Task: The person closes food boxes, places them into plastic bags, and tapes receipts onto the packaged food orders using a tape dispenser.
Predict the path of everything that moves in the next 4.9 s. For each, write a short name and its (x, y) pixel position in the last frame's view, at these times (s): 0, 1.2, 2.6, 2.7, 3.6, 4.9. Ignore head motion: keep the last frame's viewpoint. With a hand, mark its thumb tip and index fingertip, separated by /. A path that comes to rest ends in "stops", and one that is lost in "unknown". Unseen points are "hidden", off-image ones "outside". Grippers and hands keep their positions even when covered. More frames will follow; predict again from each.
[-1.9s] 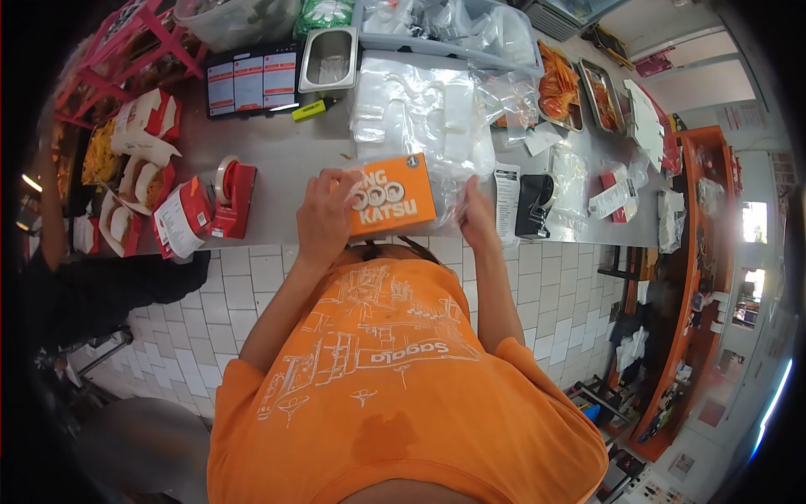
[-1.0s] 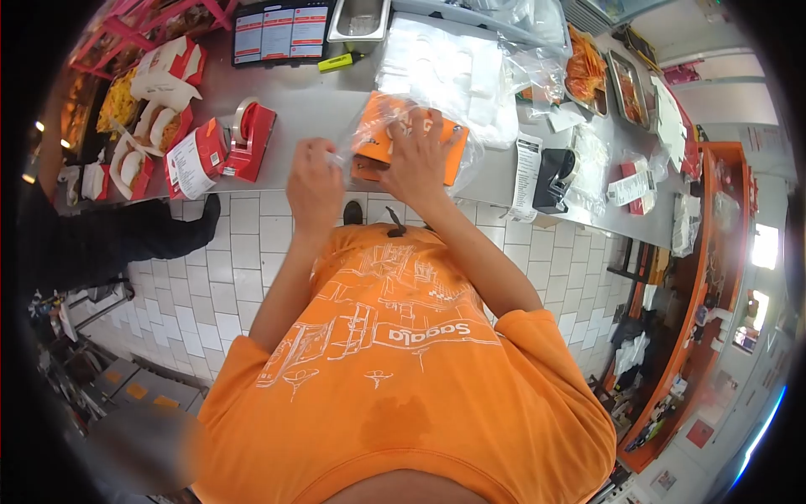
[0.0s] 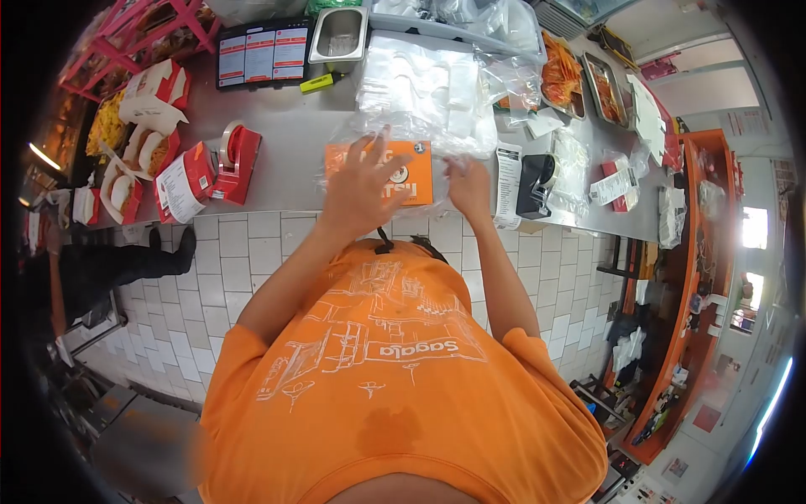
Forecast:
stack of orange and navy Mang Katsu boxes: (380, 174) (407, 172) stops
clear plastic carrier bag: (401, 166) (425, 167) (395, 177) (395, 182) (386, 174) (386, 174)
thin clear plastic glove: hidden hidden (391, 1) outside (417, 14) (528, 77)
left hand: (398, 186)/(404, 156) (341, 134)/(343, 122) (301, 163)/(298, 156) (298, 167)/(295, 159) (362, 21)/(362, 13) outside
right hand: (447, 169)/(448, 164) (534, 117)/(510, 93) outside outside outside/(462, 3) (547, 91)/(545, 89)

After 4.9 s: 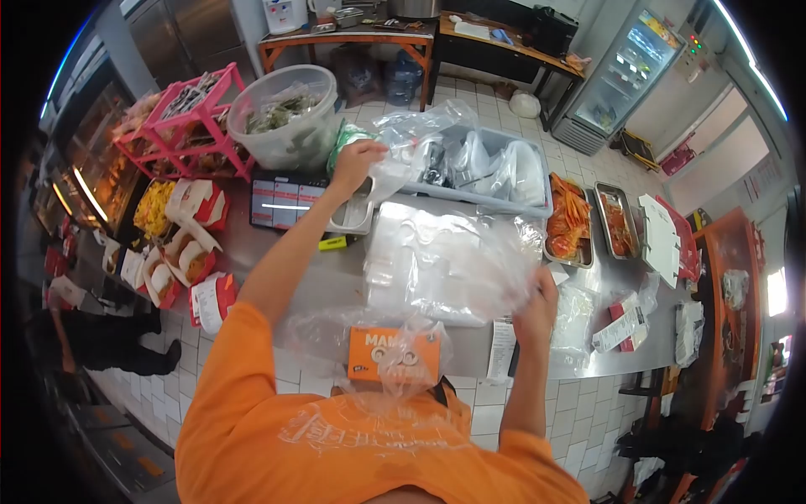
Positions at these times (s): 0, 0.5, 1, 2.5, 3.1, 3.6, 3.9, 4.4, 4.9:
stack of orange and navy Mang Katsu boxes: (394, 355) (394, 355) (394, 355) (412, 362) (394, 353) (324, 336) (315, 345) stops
clear plastic carrier bag: (371, 353) (371, 353) (349, 371) (386, 351) (379, 339) (312, 320) (318, 337) (330, 345) (336, 337)
thin clear plastic glove: (506, 267) (525, 363) (347, 362) hidden hidden hidden hidden hidden hidden
left hand: (379, 158)/(385, 155) (351, 251)/(342, 225) (317, 354)/(317, 343) (395, 356)/(393, 333) (352, 307)/(351, 286) (258, 291)/(279, 286) (277, 322)/(271, 310) (305, 348)/(300, 345) (315, 339)/(316, 332)
right hand: (524, 279)/(522, 278) (531, 367)/(536, 362) (314, 349)/(313, 342) (348, 373)/(349, 353) (423, 389)/(429, 378) (376, 349)/(352, 355) (348, 342)/(342, 308) (351, 202)/(354, 198) (338, 208)/(343, 209)

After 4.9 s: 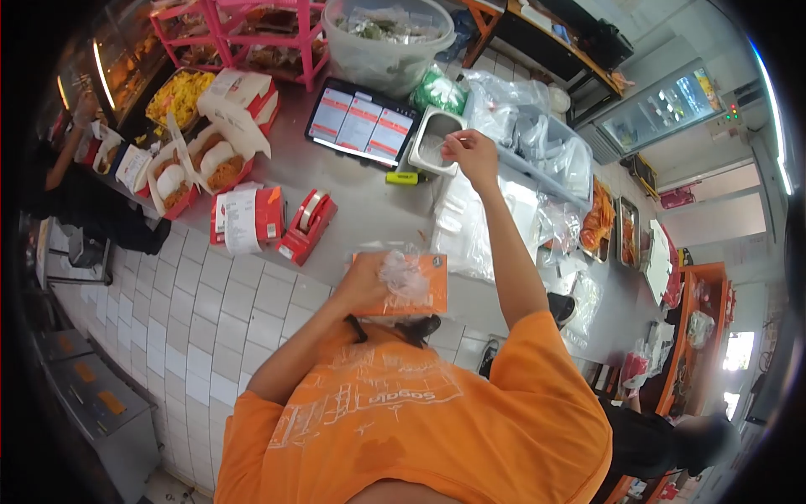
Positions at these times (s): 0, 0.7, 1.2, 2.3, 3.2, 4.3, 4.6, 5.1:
left hand: (402, 276)/(401, 269) (397, 288)/(398, 276) (399, 289)/(409, 284) (399, 278)/(399, 275) (400, 280)/(399, 276) (401, 282)/(401, 277) (408, 288)/(414, 281) (549, 346)/(550, 351)
right hand: (444, 145)/(446, 148) (408, 281)/(406, 274) (410, 278)/(408, 272) (413, 275)/(415, 272) (409, 277)/(412, 272) (410, 280)/(414, 278) (564, 313)/(562, 314) (561, 337)/(549, 340)

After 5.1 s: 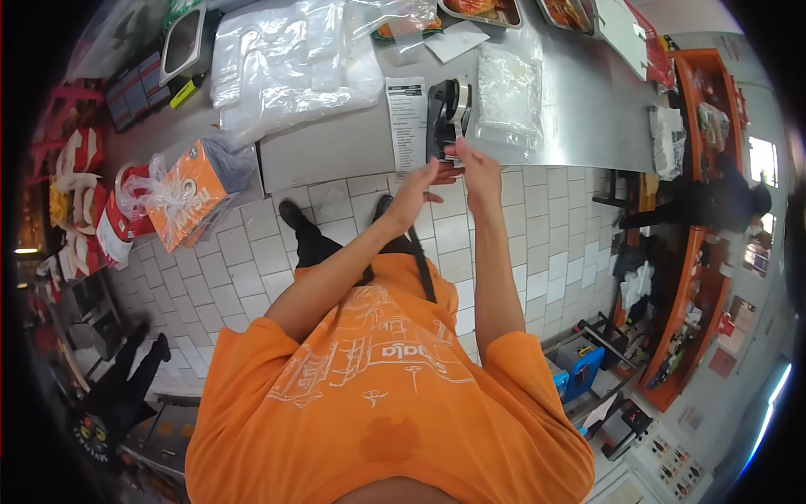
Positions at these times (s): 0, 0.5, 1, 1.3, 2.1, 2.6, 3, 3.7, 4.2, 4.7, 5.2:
stack of orange and navy Mang Katsu boxes: (191, 193) (191, 193) (191, 193) (191, 193) (200, 200) (504, 129) (597, 127) (596, 120) stops
clear plastic carrier bag: (180, 193) (180, 193) (180, 193) (180, 193) (195, 197) (507, 123) (597, 127) (596, 120) stops
printed paper receipt: (407, 123) (407, 123) (409, 131) (307, 161) (218, 225) (512, 181) (591, 125) (593, 112) stops
black tape dispenser: (447, 120) (447, 120) (447, 120) (447, 120) (447, 120) (447, 120) (447, 120) (447, 120) (447, 120) (446, 123) (431, 128)
printed paper receipt: (111, 239) (111, 239) (111, 239) (111, 239) (111, 239) (111, 239) (111, 239) (109, 237) (97, 220) (340, 129) (371, 109)
left hand: (437, 165)/(455, 170) (424, 161)/(420, 158) (377, 99)/(372, 105) (268, 184)/(267, 190) (179, 239)/(173, 213) (475, 167)/(439, 40) (406, 167)/(403, 118) (106, 239)/(94, 244) (100, 223)/(99, 227) (342, 143)/(336, 105) (310, 162)/(293, 116)
right hand: (460, 143)/(448, 155) (460, 196)/(465, 207) (422, 94)/(429, 88) (315, 148)/(336, 150) (207, 205)/(219, 155) (549, 182)/(551, 143) (626, 152)/(623, 135) (136, 249)/(134, 200) (166, 213)/(164, 164) (414, 148)/(473, 138) (400, 155)/(460, 137)

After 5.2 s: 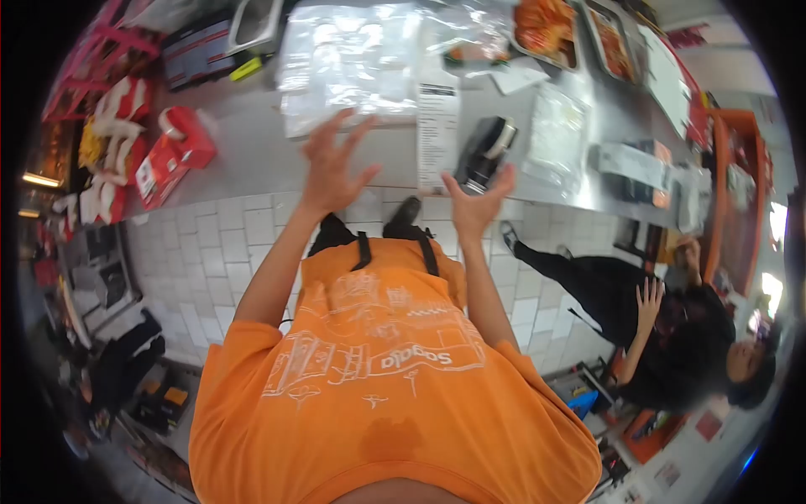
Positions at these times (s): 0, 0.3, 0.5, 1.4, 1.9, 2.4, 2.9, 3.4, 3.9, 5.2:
red food box: (160, 171) (160, 171) (164, 161) (264, 163) (257, 161) (256, 172) stops
clear plastic carrier bag: hidden hidden hidden (330, 89) (330, 92) (340, 87) (464, 95) (467, 133) (499, 223) (344, 173)
left hand: (372, 165)/(366, 119) (168, 210)/(130, 180) (165, 191)/(142, 152) (265, 182)/(262, 128) (252, 154)/(254, 127) (338, 77)/(346, 60) (353, 111)/(360, 39) (249, 105)/(334, 66) (330, 120)/(355, 129) (324, 116)/(332, 143)
right hand: (454, 176)/(511, 169) (497, 200)/(529, 200) (478, 187)/(510, 188) (342, 90)/(346, 78) (339, 100)/(334, 91) (337, 73)/(337, 72) (639, 85)/(620, 78) (677, 242)/(652, 229) (656, 276)/(634, 260) (429, 199)/(443, 189)

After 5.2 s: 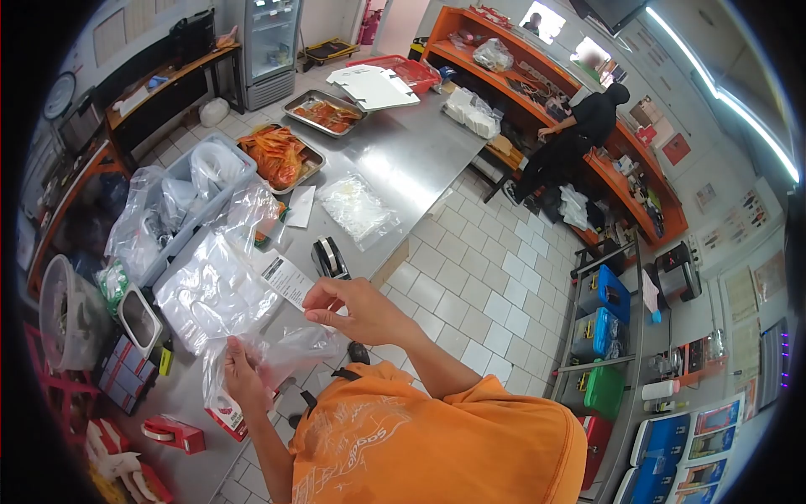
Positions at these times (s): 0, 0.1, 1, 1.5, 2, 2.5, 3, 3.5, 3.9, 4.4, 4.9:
red food box: (234, 409) (234, 409) (234, 409) (234, 409) (234, 409) (234, 409) (234, 409) (238, 398) (238, 415) (228, 376) (252, 367)
clear plastic carrier bag: (275, 357) (274, 362) (282, 354) (288, 366) (284, 373) (255, 342) (202, 378) (211, 495) (183, 407) (209, 415) (230, 402)
left hand: (235, 338)/(253, 348) (239, 335)/(257, 344) (265, 341)/(274, 345) (259, 336)/(264, 339) (280, 344)/(272, 348) (199, 375)/(191, 380) (182, 410)/(169, 409) (197, 498)/(165, 472) (213, 448)/(205, 427) (215, 468)/(218, 467) (202, 459)/(194, 460)
right hand: (310, 317)/(312, 307) (311, 315)/(314, 308) (292, 350)/(286, 324) (286, 349)/(283, 308) (287, 366)/(286, 324) (325, 280)/(322, 272) (226, 322)/(225, 303) (260, 413)/(213, 397) (237, 416)/(211, 415) (223, 365)/(224, 369) (240, 368)/(241, 367)

